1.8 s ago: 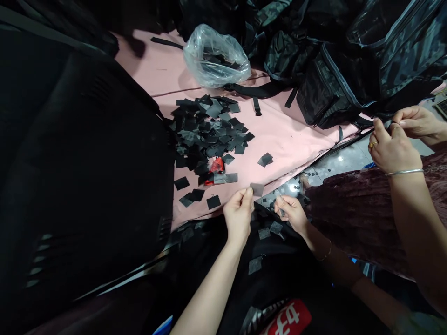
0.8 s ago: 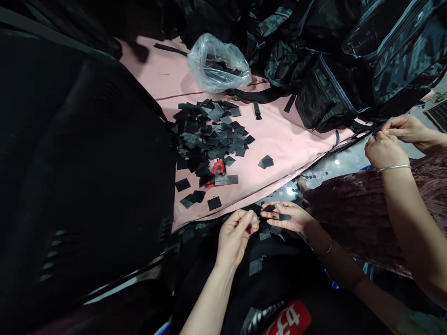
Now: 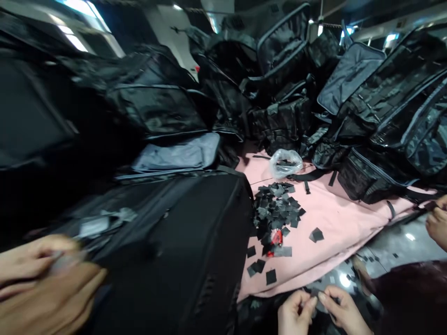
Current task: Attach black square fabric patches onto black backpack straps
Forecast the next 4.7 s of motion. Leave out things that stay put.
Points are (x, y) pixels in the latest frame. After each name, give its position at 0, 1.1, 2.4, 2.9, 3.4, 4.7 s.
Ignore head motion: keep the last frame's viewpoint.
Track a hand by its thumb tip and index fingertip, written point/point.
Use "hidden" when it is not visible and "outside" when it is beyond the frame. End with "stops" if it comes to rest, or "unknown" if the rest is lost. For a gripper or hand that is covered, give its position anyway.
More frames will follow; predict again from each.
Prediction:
dark grey fabric patch: (316, 298) (325, 286) (318, 289) (322, 277) (320, 256) hidden
left hand: (313, 298)/(308, 312) (326, 283)/(322, 289) (317, 290)/(310, 288) (318, 281)/(315, 288) (319, 251)/(317, 249) (303, 289)/(305, 287)
right hand: (322, 294)/(330, 310) (324, 286)/(326, 292) (332, 278)/(334, 289) (330, 287)/(343, 298) unknown

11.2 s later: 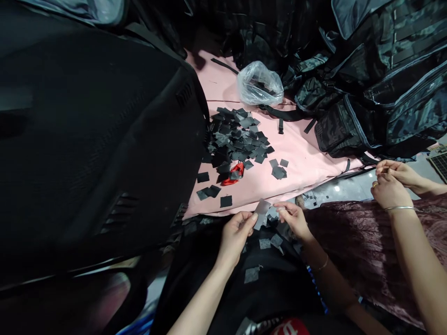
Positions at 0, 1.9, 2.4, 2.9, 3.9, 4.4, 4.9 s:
dark grey fabric patch: (262, 209) (256, 209) (250, 214) (262, 224) (243, 238) (244, 242) (259, 247)
left hand: (257, 215)/(254, 223) (250, 221)/(248, 228) (239, 223)/(236, 223) (250, 230)/(246, 239) (235, 247)/(238, 255) (227, 256)/(227, 270) (245, 257)/(241, 271)
right hand: (277, 209)/(275, 207) (395, 170)/(410, 182) unknown

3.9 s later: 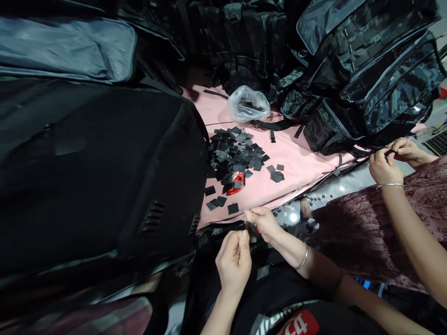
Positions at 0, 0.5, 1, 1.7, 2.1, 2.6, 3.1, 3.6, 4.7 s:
dark grey fabric patch: (250, 230) (250, 232) (264, 235) (274, 258) (279, 268) (271, 277) (251, 279) (274, 302) (100, 102)
left hand: (244, 237)/(247, 244) (238, 243)/(240, 256) (253, 243)/(252, 256) (269, 265)/(269, 278) (268, 271)/(278, 281) (260, 282)/(262, 292) unknown
right hand: (242, 211)/(251, 222) (382, 160)/(373, 165) unknown

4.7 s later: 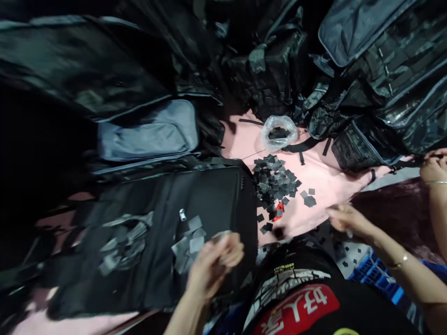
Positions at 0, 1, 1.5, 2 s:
dark grey fabric patch: (225, 238) (294, 215) hidden hidden
left hand: (229, 248)/(221, 268) (300, 215)/(296, 220) unknown
right hand: (330, 216)/(339, 222) (312, 232)/(318, 232) unknown

